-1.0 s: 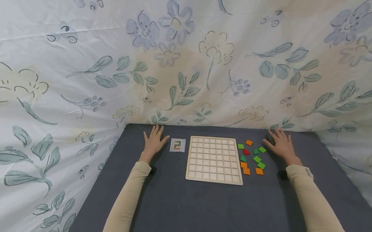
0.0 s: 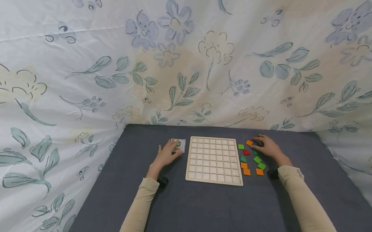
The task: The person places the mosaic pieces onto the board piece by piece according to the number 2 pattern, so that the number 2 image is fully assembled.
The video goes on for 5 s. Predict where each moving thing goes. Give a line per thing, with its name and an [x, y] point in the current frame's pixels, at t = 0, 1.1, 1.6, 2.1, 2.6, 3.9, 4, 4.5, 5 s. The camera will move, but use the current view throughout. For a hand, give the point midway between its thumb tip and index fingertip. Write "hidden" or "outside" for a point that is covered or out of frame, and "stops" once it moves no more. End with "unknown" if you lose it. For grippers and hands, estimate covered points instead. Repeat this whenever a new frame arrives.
orange square tile: [249, 143] [250, 143] [249, 142] [243, 140] [236, 141] [217, 142] [216, 142] [211, 143] [207, 145]
left hand: [181, 146] [191, 161] unknown
right hand: [254, 143] [253, 144] [253, 144] [247, 141] [239, 142] [220, 143] [219, 143] [213, 144] [210, 145]

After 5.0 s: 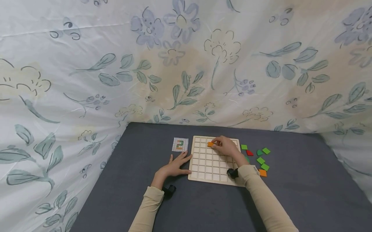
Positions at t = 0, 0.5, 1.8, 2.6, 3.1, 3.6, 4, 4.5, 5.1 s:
right hand: [213, 145] [211, 146] [225, 144] [238, 144] [243, 146] [248, 147] [250, 147] [248, 148] [247, 147]

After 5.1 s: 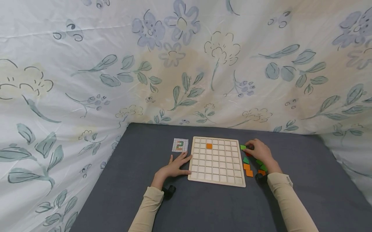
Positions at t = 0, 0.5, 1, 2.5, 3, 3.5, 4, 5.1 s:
light green square tile: [244, 148] [243, 146] [240, 144] [221, 146] [218, 146] [217, 146] stops
right hand: [247, 148] [247, 147] [244, 146] [223, 147] [220, 147] [219, 147] [217, 147] [222, 147]

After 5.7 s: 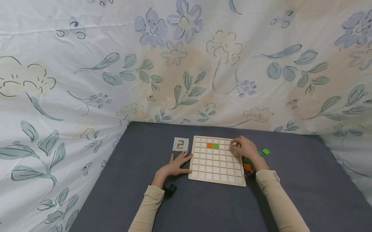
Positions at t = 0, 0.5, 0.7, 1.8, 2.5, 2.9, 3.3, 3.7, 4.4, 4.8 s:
right hand: [232, 146] [238, 146] [240, 146] [254, 149] [261, 153] [262, 154] [262, 154] [262, 153] stops

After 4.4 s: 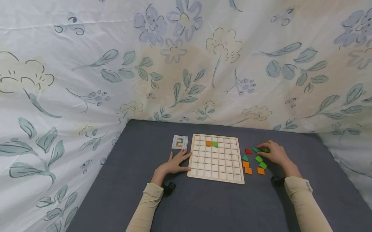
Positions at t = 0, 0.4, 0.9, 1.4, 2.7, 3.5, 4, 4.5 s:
dark green quarter-circle tile: [256, 150] [255, 150] [254, 149] [251, 147] [232, 144] [224, 144] stops
right hand: [260, 152] [258, 151] [257, 150] [254, 148] [233, 146] [225, 146] [222, 146] [222, 146]

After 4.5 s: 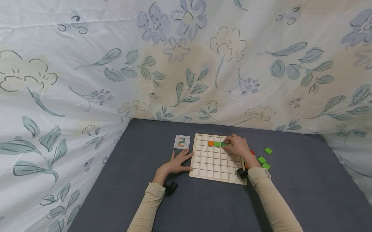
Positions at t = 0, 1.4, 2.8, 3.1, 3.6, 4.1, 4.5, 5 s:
right hand: [224, 146] [233, 146] [257, 148] [263, 149] [268, 151] [273, 152] [273, 153] [268, 150]

